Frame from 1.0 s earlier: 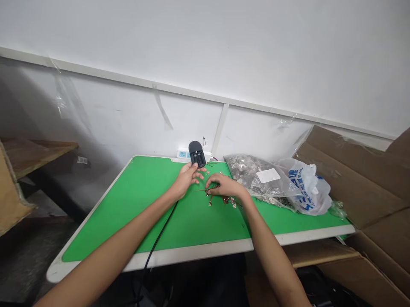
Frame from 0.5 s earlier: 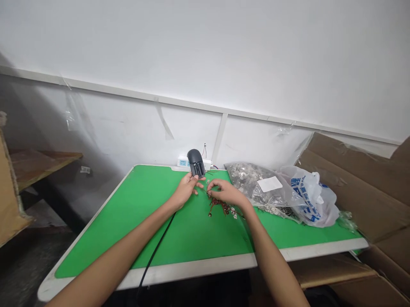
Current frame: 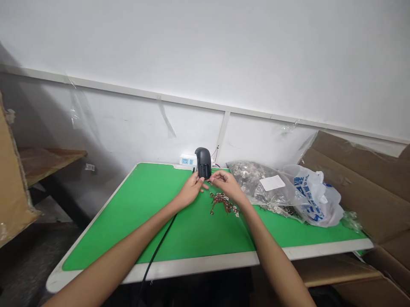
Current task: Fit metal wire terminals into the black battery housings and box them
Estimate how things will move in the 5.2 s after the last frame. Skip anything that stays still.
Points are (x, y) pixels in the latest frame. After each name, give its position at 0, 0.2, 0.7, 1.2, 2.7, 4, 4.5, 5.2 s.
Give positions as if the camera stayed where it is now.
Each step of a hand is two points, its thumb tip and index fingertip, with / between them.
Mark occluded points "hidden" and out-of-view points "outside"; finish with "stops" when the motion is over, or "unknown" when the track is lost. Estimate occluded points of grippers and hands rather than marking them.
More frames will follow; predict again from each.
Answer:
black battery housing: (204, 163) (206, 163) (207, 165) (205, 165) (207, 167) (210, 169) (210, 169) (206, 169)
left hand: (208, 178)/(208, 175) (209, 179)/(210, 176) (209, 181)/(210, 176) (207, 181)/(209, 176) (204, 187)/(204, 183) (204, 191)/(207, 185) (206, 191)/(208, 183) (205, 182)/(208, 174)
right hand: (210, 178)/(212, 179) (208, 177)/(210, 178) (206, 177)/(210, 178) (206, 177)/(210, 174) (203, 184)/(206, 180) (207, 188)/(209, 182) (206, 187)/(208, 179) (201, 193)/(206, 171)

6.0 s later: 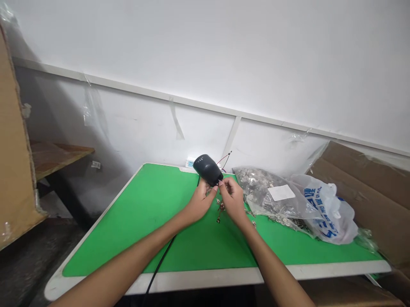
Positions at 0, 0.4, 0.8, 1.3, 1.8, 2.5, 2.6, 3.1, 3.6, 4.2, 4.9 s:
black battery housing: (208, 170) (203, 176) (204, 176) (203, 176) (202, 173) (211, 175) (211, 175) (212, 173) (211, 175) (216, 190) (231, 193)
small metal wire terminal: (219, 182) (218, 183) (219, 184) (219, 183) (219, 184) (219, 193) (218, 193) (218, 194) hidden hidden hidden
left hand: (219, 185)/(218, 175) (223, 186)/(225, 180) (224, 189)/(223, 181) (225, 189)/(222, 182) (222, 188)/(216, 182) (223, 199)/(219, 186) (222, 199)/(219, 186) (214, 195)/(216, 182) (218, 193)/(217, 178) (220, 197)/(220, 194) (216, 175)/(216, 188)
right hand: (220, 181)/(220, 188) (219, 183)/(221, 189) (219, 184)/(222, 190) (218, 184)/(221, 190) (221, 186)/(219, 187) (221, 193)/(220, 194) (221, 194)/(220, 194) (217, 194)/(217, 196) (216, 190)/(212, 192) (213, 208)/(216, 184) (227, 201)/(227, 186)

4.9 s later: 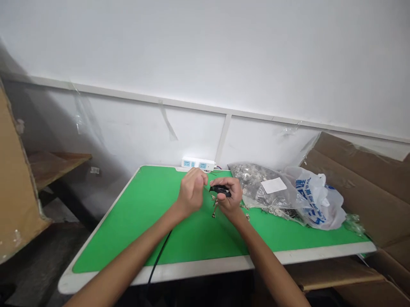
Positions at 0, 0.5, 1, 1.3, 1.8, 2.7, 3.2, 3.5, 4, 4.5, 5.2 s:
black battery housing: (220, 190) (198, 146) (202, 147) (216, 139) (224, 139) (196, 146) (191, 147) (189, 144) (184, 137) (190, 144) (177, 156)
left hand: (203, 176)/(206, 187) (149, 122)/(189, 152) (174, 128)/(196, 151) (203, 130)/(208, 131) (217, 143)/(218, 139) (153, 119)/(187, 152) (144, 111)/(182, 147) (149, 109)/(180, 148) (138, 103)/(175, 143) (135, 104)/(171, 129) (121, 124)/(168, 135)
right hand: (215, 198)/(217, 184) (205, 167)/(199, 154) (204, 153)/(207, 153) (219, 149)/(217, 140) (233, 152)/(225, 139) (187, 164)/(194, 156) (180, 157)/(187, 150) (173, 172)/(191, 150) (180, 155)/(190, 130) (174, 152)/(188, 141) (170, 146)/(169, 150)

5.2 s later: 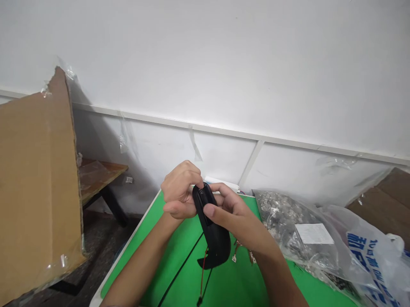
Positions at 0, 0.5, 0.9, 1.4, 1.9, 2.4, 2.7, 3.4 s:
black battery housing: (213, 226) (228, 193) (209, 209) (223, 243) (222, 247) (222, 245) (221, 238) (205, 278)
left hand: (163, 213)/(203, 191) (189, 149)/(210, 177) (170, 172)/(205, 200) (177, 223)/(212, 199) (199, 223)/(218, 203) (207, 185)/(212, 200) (203, 188)/(217, 198) (189, 261)/(199, 227)
right hand: (205, 207)/(200, 196) (217, 200)/(220, 186) (202, 232)/(205, 198) (220, 181)/(211, 197) (216, 183)/(211, 197) (214, 186)/(215, 196) (217, 183)/(217, 191) (199, 209)/(194, 204)

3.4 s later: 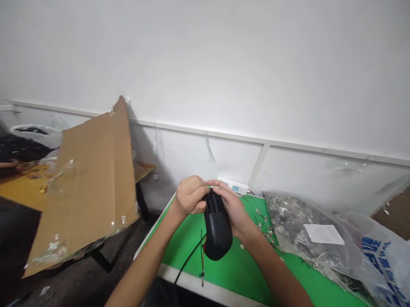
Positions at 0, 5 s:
left hand: (207, 206)/(213, 198) (230, 240)/(226, 244)

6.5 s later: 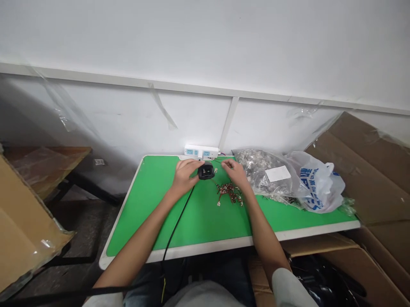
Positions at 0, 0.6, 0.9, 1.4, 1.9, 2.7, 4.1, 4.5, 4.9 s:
small metal wire terminal: hidden (216, 176) (217, 168) (213, 169) (210, 170) (210, 169) (212, 169) (210, 170) (206, 170)
left hand: (201, 171)/(205, 164) (200, 172)/(204, 165) (202, 173)/(205, 164) (207, 168)/(208, 168) (208, 167)/(205, 176) (207, 167)/(205, 175) (195, 160)/(209, 169) (202, 165)/(207, 168) (196, 166)/(203, 168)
right hand: (223, 164)/(221, 165) (216, 179)/(218, 181) (217, 165)/(219, 165) (213, 168)/(214, 168) (210, 169)/(211, 170) (211, 170)/(214, 170) (213, 169)/(212, 170) (210, 170)/(210, 169) (206, 171)/(207, 169)

